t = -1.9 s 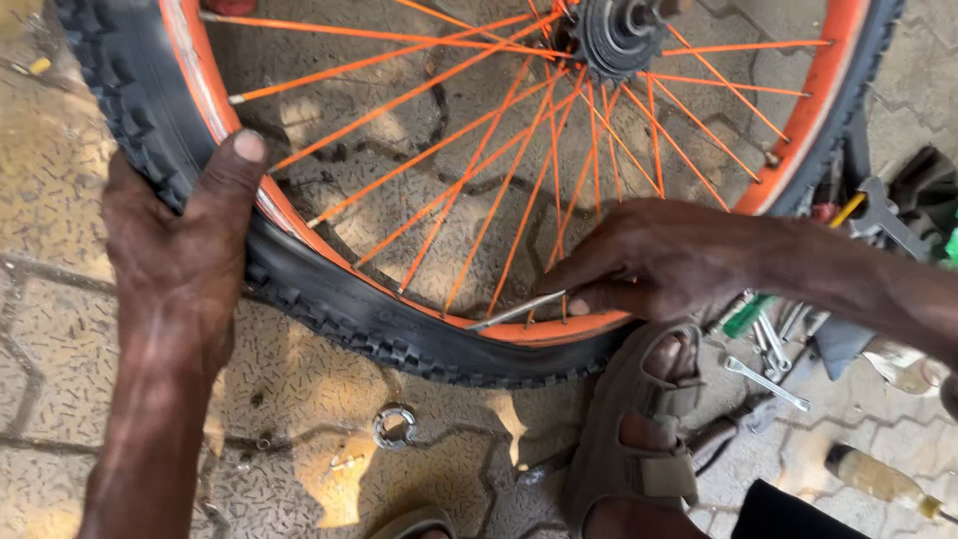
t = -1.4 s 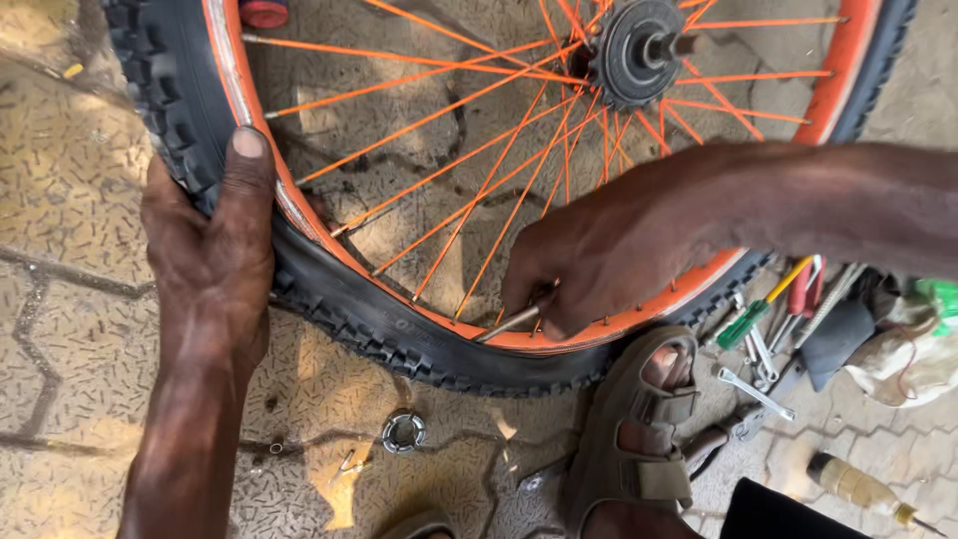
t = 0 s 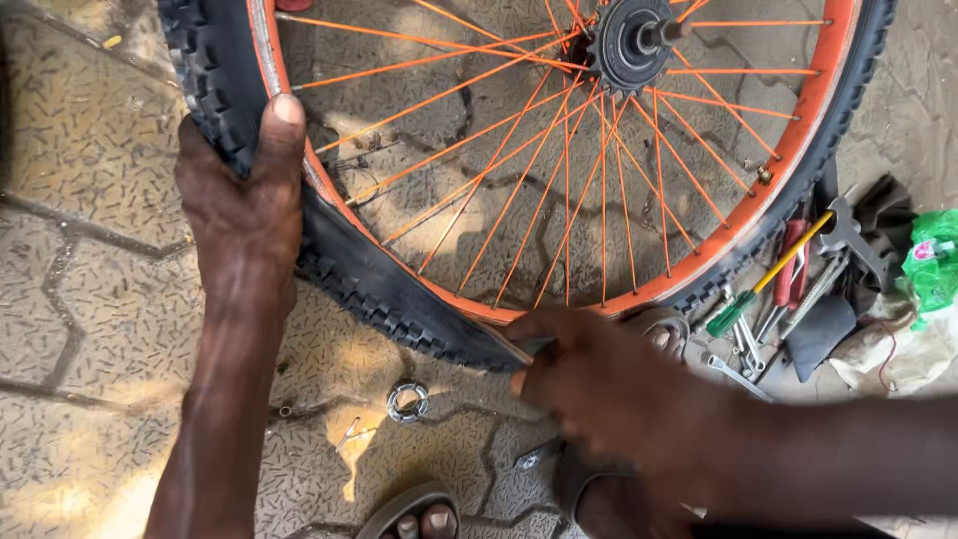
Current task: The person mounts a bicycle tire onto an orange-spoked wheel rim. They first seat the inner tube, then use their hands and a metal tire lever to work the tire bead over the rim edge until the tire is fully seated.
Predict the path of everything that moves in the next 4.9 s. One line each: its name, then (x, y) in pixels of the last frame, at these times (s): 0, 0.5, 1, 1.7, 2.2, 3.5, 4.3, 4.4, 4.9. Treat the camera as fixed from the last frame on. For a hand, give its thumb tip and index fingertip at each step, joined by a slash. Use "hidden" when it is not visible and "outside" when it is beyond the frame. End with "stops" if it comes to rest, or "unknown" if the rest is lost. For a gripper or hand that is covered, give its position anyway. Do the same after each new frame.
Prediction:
orange-spoked bicycle wheel with knobby black tire: (629, 42) (628, 42) (635, 44) (638, 27) (635, 15) (675, 14) (691, 4) outside (699, 4)
metal tire lever with reddish handle: (516, 353) (516, 405) (528, 400) (501, 302) (487, 245) (384, 386) (445, 445) stops
left hand: (297, 112)/(245, 109) (288, 108)/(237, 95) (288, 110)/(242, 91) (287, 114)/(259, 108) (281, 111)/(253, 110) (258, 164)/(287, 134) (274, 179)/(273, 142) stops
right hand: (518, 388)/(514, 348) (520, 457)/(512, 388) (541, 445)/(529, 404) (532, 332)/(500, 296) (502, 267)/(479, 265) (374, 500)/(365, 482) (338, 275)/(355, 210) (336, 269)/(355, 219) (332, 274)/(358, 237)

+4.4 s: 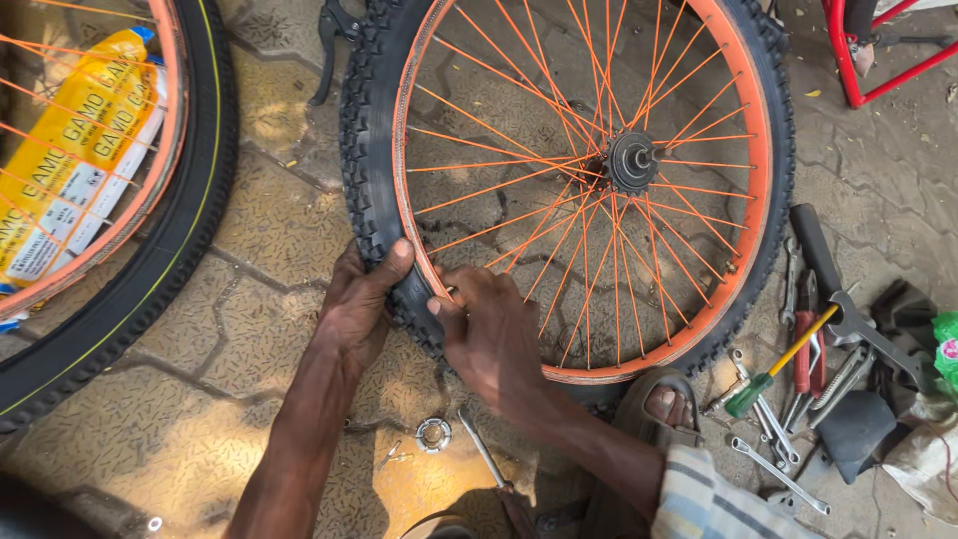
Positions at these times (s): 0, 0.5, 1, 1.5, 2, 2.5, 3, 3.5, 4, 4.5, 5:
left hand: (409, 249)/(404, 238) (407, 249)/(405, 240) (417, 250)/(408, 237) (410, 242)/(383, 239) (413, 244)/(378, 226) (419, 236)/(363, 194) (383, 180)/(328, 170) (447, 291)/(417, 273) (439, 317)/(422, 291) (433, 311)/(409, 285) (434, 310)/(409, 279)
right hand: (431, 310)/(444, 282) (430, 310)/(447, 290) (419, 326)/(445, 275) (433, 394)/(465, 307) (456, 395)/(462, 317) (508, 425)/(521, 348) (436, 373)/(447, 311) (497, 293)/(497, 283) (458, 311)/(457, 301) (458, 271)/(457, 262) (451, 284)/(451, 262)

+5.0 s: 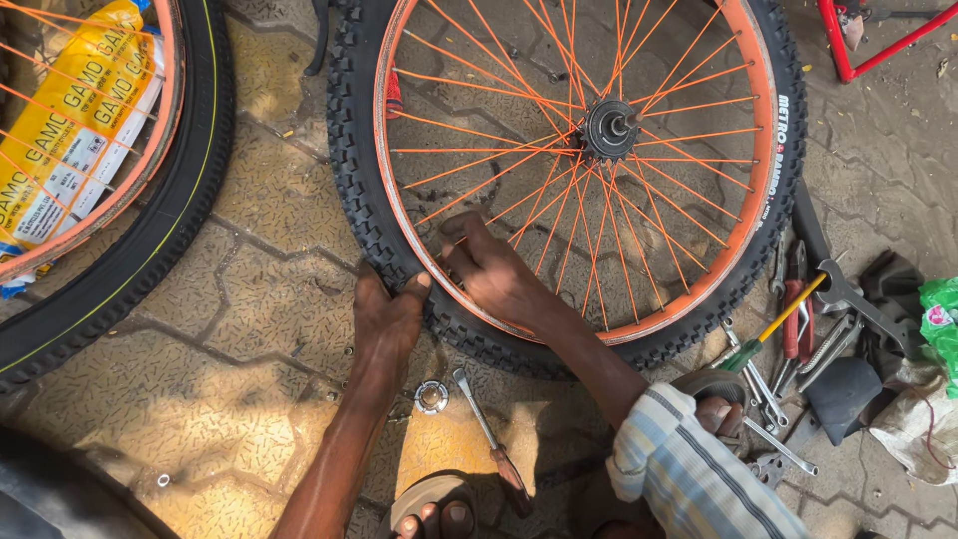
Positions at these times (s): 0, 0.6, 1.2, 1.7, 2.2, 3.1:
left hand: (430, 273)/(407, 244) (424, 265)/(391, 243) (427, 267)/(389, 231) (422, 271)/(388, 244) (423, 273)/(386, 244) (429, 267)/(396, 235)
right hand: (448, 249)/(448, 229) (442, 260)/(441, 235) (453, 259)/(443, 238) (461, 259)/(437, 246) (443, 271)/(421, 263) (458, 269)/(441, 254)

